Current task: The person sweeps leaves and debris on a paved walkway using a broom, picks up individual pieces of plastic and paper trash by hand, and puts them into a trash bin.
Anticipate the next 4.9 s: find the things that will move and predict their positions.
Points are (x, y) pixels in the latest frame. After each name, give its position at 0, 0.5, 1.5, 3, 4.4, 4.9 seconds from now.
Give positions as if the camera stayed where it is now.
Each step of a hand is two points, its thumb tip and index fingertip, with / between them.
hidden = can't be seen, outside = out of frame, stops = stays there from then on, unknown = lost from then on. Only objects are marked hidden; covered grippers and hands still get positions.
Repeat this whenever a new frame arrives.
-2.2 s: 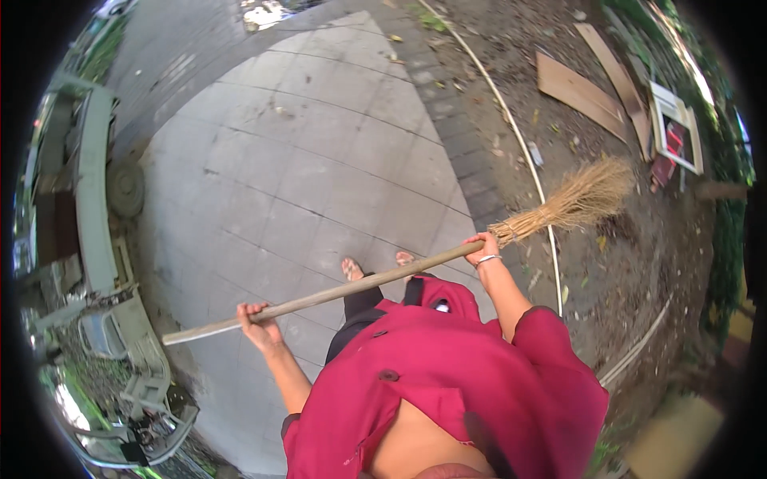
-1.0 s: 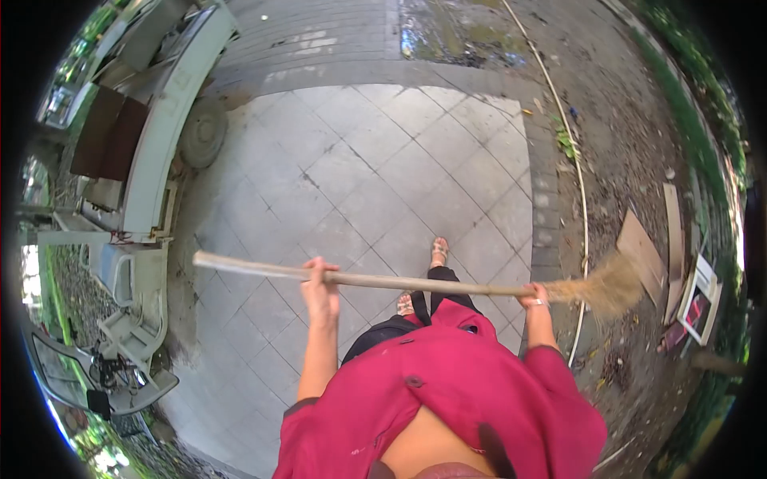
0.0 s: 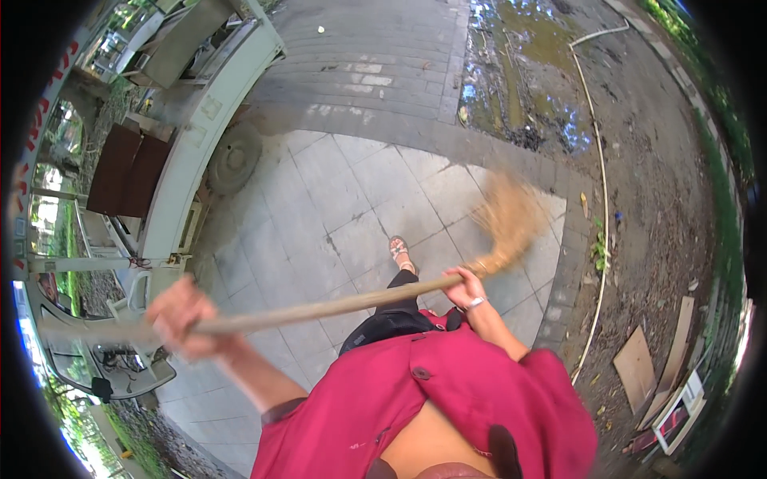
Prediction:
straw broom with bamboo handle: (413, 290) (421, 182) (309, 56) outside outside outside
left hand: (170, 319)/(181, 323) (251, 164)/(253, 166) (171, 114)/(175, 118) outside outside outside
right hand: (459, 266)/(456, 268) (489, 195)/(483, 198) (324, 71)/(324, 73) outside outside outside

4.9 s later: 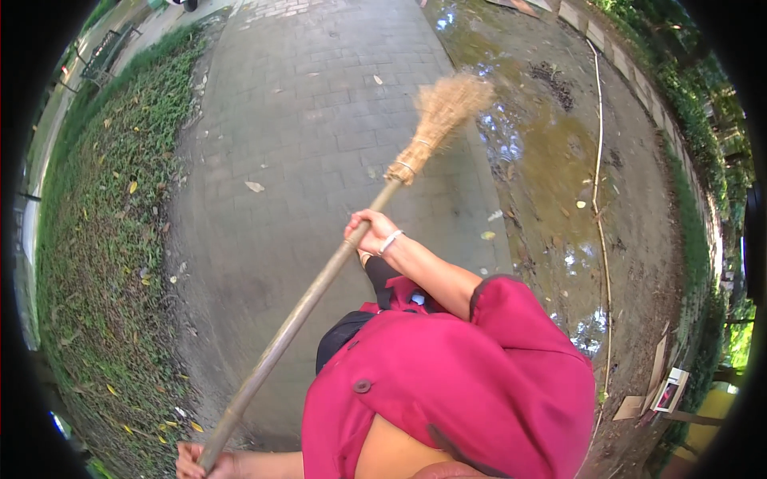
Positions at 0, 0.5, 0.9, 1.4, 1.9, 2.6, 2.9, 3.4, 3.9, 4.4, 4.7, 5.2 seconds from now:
straw broom with bamboo handle: (348, 248) (273, 72) (306, 61) (294, 1) outside outside outside outside outside outside outside outside
left hand: (185, 477)/(199, 478) (60, 167)/(65, 171) (171, 71)/(171, 73) (198, 3)/(199, 5) outside outside outside outside outside outside outside outside
right hand: (356, 214)/(358, 216) (292, 96)/(291, 99) (363, 85)/(362, 86) (337, 22)/(336, 22) outside outside outside outside outside outside outside outside

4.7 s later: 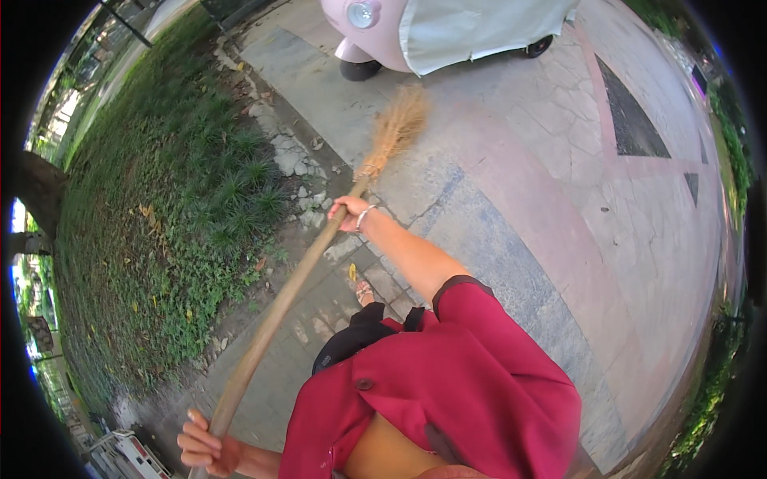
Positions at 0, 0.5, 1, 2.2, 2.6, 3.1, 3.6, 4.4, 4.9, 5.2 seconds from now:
straw broom with bamboo handle: (326, 237) (287, 263) (257, 215) (212, 53) (215, 38) (230, 42) (233, 37) (250, 2) outside outside
left hand: (205, 467)/(210, 462) (118, 288)/(118, 284) (108, 193)/(105, 193) (119, 74)/(119, 86) (126, 23)/(134, 22) (151, 85)/(158, 85) (147, 56)/(150, 57) (177, 32)/(179, 32) (187, 1)/(190, 1) (176, 12)/(177, 14)
right hand: (335, 201)/(336, 206) (338, 254)/(333, 257) (308, 229)/(299, 235) (222, 77)/(220, 80) (214, 56)/(214, 58) (234, 46)/(234, 47) (245, 52)/(245, 55) (261, 5)/(259, 7) (256, 11)/(255, 12) outside

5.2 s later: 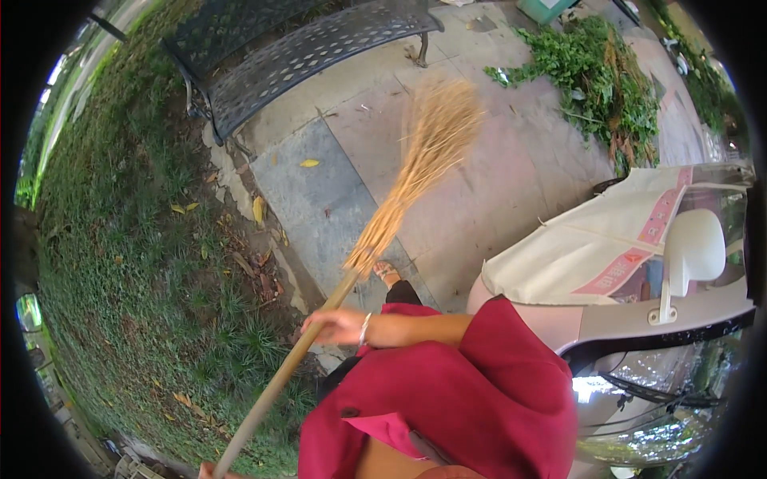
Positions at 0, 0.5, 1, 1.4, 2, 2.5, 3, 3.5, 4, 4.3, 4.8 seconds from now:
straw broom with bamboo handle: (330, 308) (333, 295) (259, 449) (333, 449) (269, 431) (308, 457) (243, 378) (321, 226) (378, 124) (413, 39) outside
left hand: outside (287, 441)/(291, 435) outside outside outside outside outside (282, 427)/(282, 423) (139, 221)/(145, 220) (197, 1)/(202, 1) unknown
right hand: (318, 311)/(314, 316) (350, 242)/(349, 251) (275, 472)/(279, 472) (318, 431)/(322, 432) (239, 398)/(245, 398) (293, 445)/(299, 444) (215, 390)/(219, 390) (288, 218)/(298, 222) (401, 98)/(405, 109) (442, 65)/(443, 71) outside

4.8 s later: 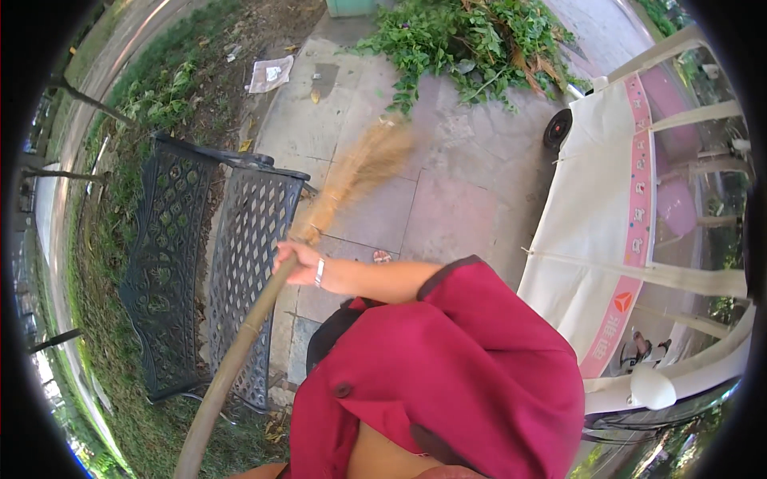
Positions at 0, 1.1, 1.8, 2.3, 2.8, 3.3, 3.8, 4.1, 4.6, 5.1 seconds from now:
straw broom with bamboo handle: (280, 278) (203, 55) outside (227, 31) (244, 61) (256, 62) (249, 65) (250, 47) outside outside
clear plastic bag with white label: (271, 74) (271, 74) (271, 74) (271, 74) (271, 74) (268, 83) (264, 83) (261, 46) outside outside
right hand: (279, 245)/(289, 253) (218, 76)/(224, 76) (268, 6)/(267, 6) (256, 15)/(255, 18) (283, 57)/(284, 58) (268, 62)/(268, 63) (260, 58)/(260, 57) (263, 17)/(262, 17) outside outside

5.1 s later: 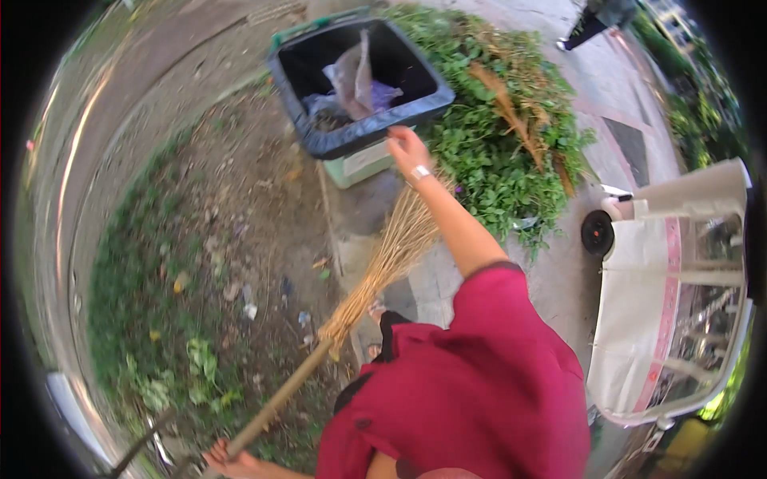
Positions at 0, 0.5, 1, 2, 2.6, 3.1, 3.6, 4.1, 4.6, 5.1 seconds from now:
straw broom with bamboo handle: (321, 350) (281, 340) (186, 249) (172, 86) (176, 25) (181, 0) outside outside outside outside
left hand: (204, 453)/(217, 457) (157, 434)/(162, 438) (63, 279)/(68, 274) (105, 126)/(106, 128) (122, 54)/(123, 55) (147, 12)/(146, 13) unknown
right hand: (392, 141)/(397, 133) (417, 280)/(413, 286) (303, 211)/(291, 220) (197, 51)/(204, 57) (199, 1)/(203, 6) outside outside outside outside outside

